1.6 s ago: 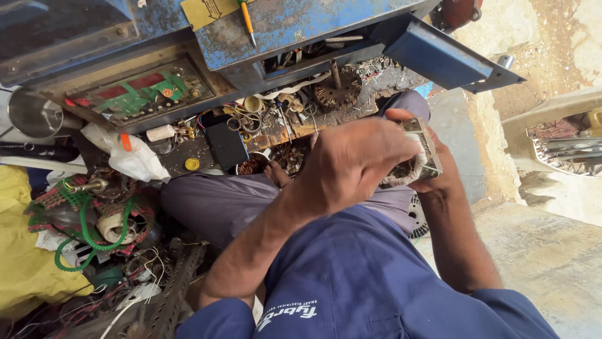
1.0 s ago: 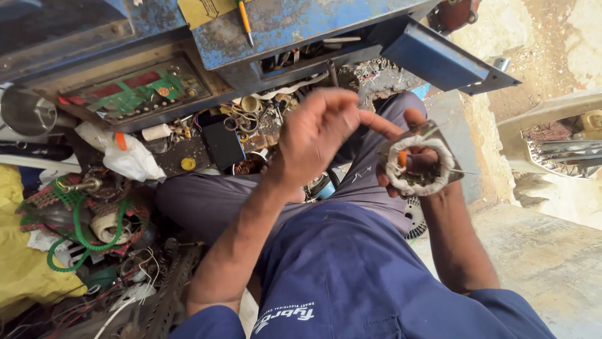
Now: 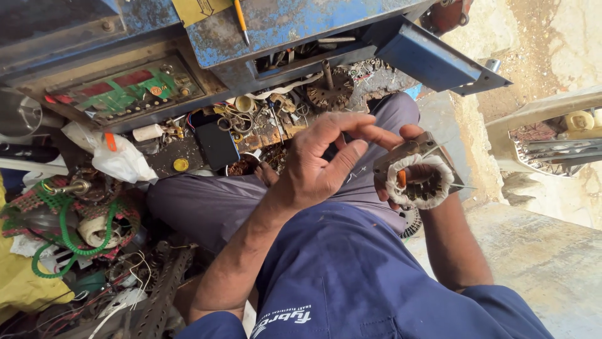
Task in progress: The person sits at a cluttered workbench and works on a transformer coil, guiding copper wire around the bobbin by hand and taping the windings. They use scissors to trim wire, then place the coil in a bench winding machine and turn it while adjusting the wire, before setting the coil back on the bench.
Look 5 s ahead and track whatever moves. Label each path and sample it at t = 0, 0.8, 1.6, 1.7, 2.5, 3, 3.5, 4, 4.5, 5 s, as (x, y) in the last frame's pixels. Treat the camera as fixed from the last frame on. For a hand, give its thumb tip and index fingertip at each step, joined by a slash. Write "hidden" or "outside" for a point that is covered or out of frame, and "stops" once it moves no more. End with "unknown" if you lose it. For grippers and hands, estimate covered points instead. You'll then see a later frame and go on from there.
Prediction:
motor stator coil with white-taped copper windings: (418, 175) (414, 162) (411, 162) (410, 164) (400, 148) (397, 151) (404, 143) (396, 177) (389, 217) (383, 223)
small yellow screwdriver with green cap: (240, 15) (240, 15) (240, 15) (240, 15) (240, 15) (240, 15) (240, 15) (294, 106) (352, 201) hidden
left hand: (359, 138)/(361, 116) (365, 131)/(365, 101) (406, 134)/(394, 95) (410, 134)/(398, 102) (338, 155)/(343, 146) (364, 155)/(360, 149) (362, 167)/(373, 144) (281, 11)/(262, 20) (346, 207)/(347, 192) (356, 234)/(357, 222)
right hand: (430, 144)/(405, 126) (416, 116)/(367, 115) (410, 140)/(401, 115) (397, 159)/(392, 114) (397, 149)/(393, 108) (406, 167)/(389, 115) (406, 137)/(403, 106) (397, 173)/(395, 143) (400, 209)/(380, 183) (386, 214)/(369, 191)

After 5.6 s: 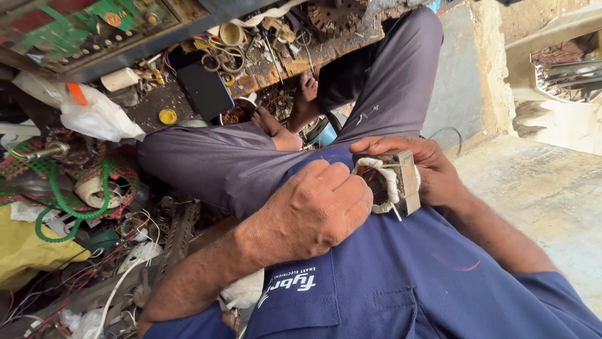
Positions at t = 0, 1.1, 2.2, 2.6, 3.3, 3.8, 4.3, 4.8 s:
motor stator coil with white-taped copper windings: (388, 183) outside outside outside outside outside outside outside
left hand: (359, 207)/(352, 204) outside outside outside outside outside outside outside
right hand: (387, 171)/(374, 151) outside outside outside outside outside outside outside

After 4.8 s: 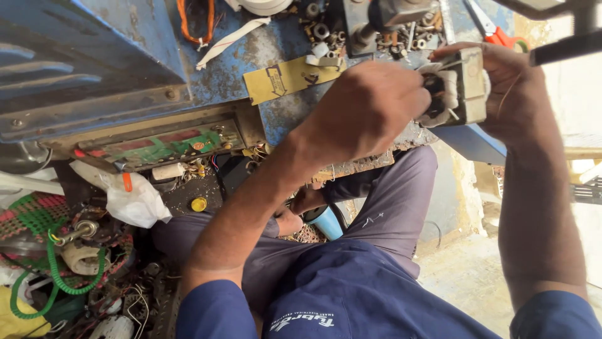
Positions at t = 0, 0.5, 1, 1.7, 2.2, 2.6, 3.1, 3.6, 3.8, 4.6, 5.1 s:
motor stator coil with white-taped copper windings: (454, 89) (463, 93) (458, 85) (451, 77) (432, 78) (429, 54) (432, 49) (430, 57) (439, 50) (428, 52) (423, 58)
small yellow screwdriver with green cap: hidden (422, 91) (417, 112) (410, 144) (392, 96) (390, 88) (399, 91) (404, 97) (398, 94) (400, 85) (405, 96)
left hand: (415, 105)/(408, 107) (420, 123)/(414, 119) (416, 93)/(407, 92) (449, 145)/(416, 111) (428, 115)/(411, 73) (423, 97)/(408, 43) (424, 104)/(422, 23) (420, 107)/(438, 27) (416, 106)/(431, 15) (413, 97)/(440, 10) (415, 100)/(450, 23)
right hand: (430, 100)/(439, 58) (468, 103)/(491, 67) (436, 124)/(434, 83) (419, 94)/(428, 63) (440, 95)/(442, 82) (436, 89)/(443, 58) (429, 77)/(437, 60) (431, 72)/(435, 65) (439, 79)/(453, 66) (426, 80)/(439, 63) (420, 84)/(425, 62)

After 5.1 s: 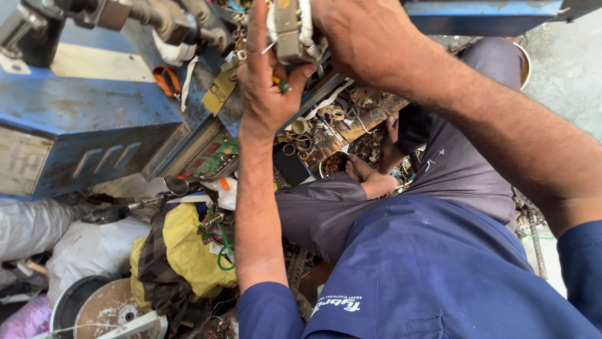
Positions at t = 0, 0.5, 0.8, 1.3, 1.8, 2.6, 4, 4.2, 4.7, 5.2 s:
motor stator coil with white-taped copper windings: (293, 28) (297, 33) (299, 32) (295, 33) (293, 30) (300, 16) (303, 12) (301, 10) (297, 8) (304, 26)
small yellow screwdriver with green cap: (278, 83) (276, 85) (281, 93) (282, 92) (272, 87) (276, 72) (282, 68) (280, 68) hidden hidden
left hand: (318, 66)/(254, 10) (316, 68)/(259, 11) (314, 70)/(256, 17) (321, 73)/(244, 18) (316, 73)/(253, 15) (316, 65)/(269, 3) (317, 63)/outside (316, 61)/outside (310, 60)/(262, 2) (319, 72)/(269, 10)
right hand: (328, 39)/(313, 20) (330, 39)/(328, 27) (335, 32)/(331, 20) (330, 38)/(305, 23) (326, 28)/(325, 14) (352, 33)/(329, 16) (334, 17)/outside (333, 28)/outside (332, 50)/(327, 13) (337, 58)/(326, 24)

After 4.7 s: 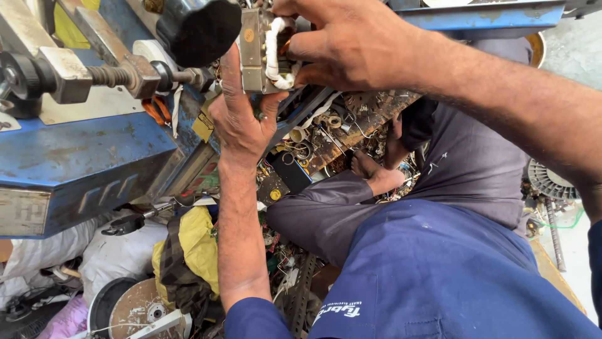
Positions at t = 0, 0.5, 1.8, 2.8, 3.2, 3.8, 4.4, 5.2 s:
motor stator coil with white-taped copper windings: (266, 53) (274, 70) (264, 62) (269, 60) (269, 59) (271, 58) stops
left hand: (288, 96)/(229, 53) (297, 109)/(236, 62) (247, 122)/(210, 88) (256, 98)/(247, 86) (258, 95)/(246, 80) (270, 89)/(257, 75) (254, 89)/(246, 81) (258, 82)/(250, 70)
right hand: (307, 88)/(296, 55) (312, 97)/(294, 69) (305, 90)/(289, 64) (314, 78)/(293, 47) (315, 76)/(295, 46) (317, 74)/(297, 46) (316, 81)/(300, 50) (319, 68)/(296, 43)

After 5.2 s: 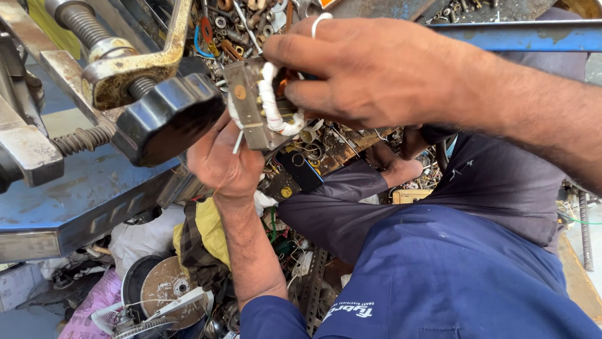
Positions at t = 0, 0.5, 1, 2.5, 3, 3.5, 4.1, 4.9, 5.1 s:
motor stator coil with white-taped copper windings: (262, 102) (256, 103) (255, 97) (254, 98) (256, 104) (253, 101) (260, 105) (249, 100) (244, 102)
left hand: (253, 117)/(242, 108) (247, 116)/(240, 109) (244, 114)/(237, 106) (251, 133)/(240, 120) (295, 143)/(272, 113) (300, 135)/(267, 104) (294, 141)/(271, 112) (292, 136)/(264, 109) (288, 140)/(261, 110)
right hand: (318, 113)/(291, 87) (309, 120)/(299, 90) (315, 108)/(308, 90) (304, 119)/(293, 94) (308, 124)/(294, 99) (302, 127)/(286, 99) (303, 128)/(290, 106) (309, 126)/(284, 111) (294, 113)/(265, 98)

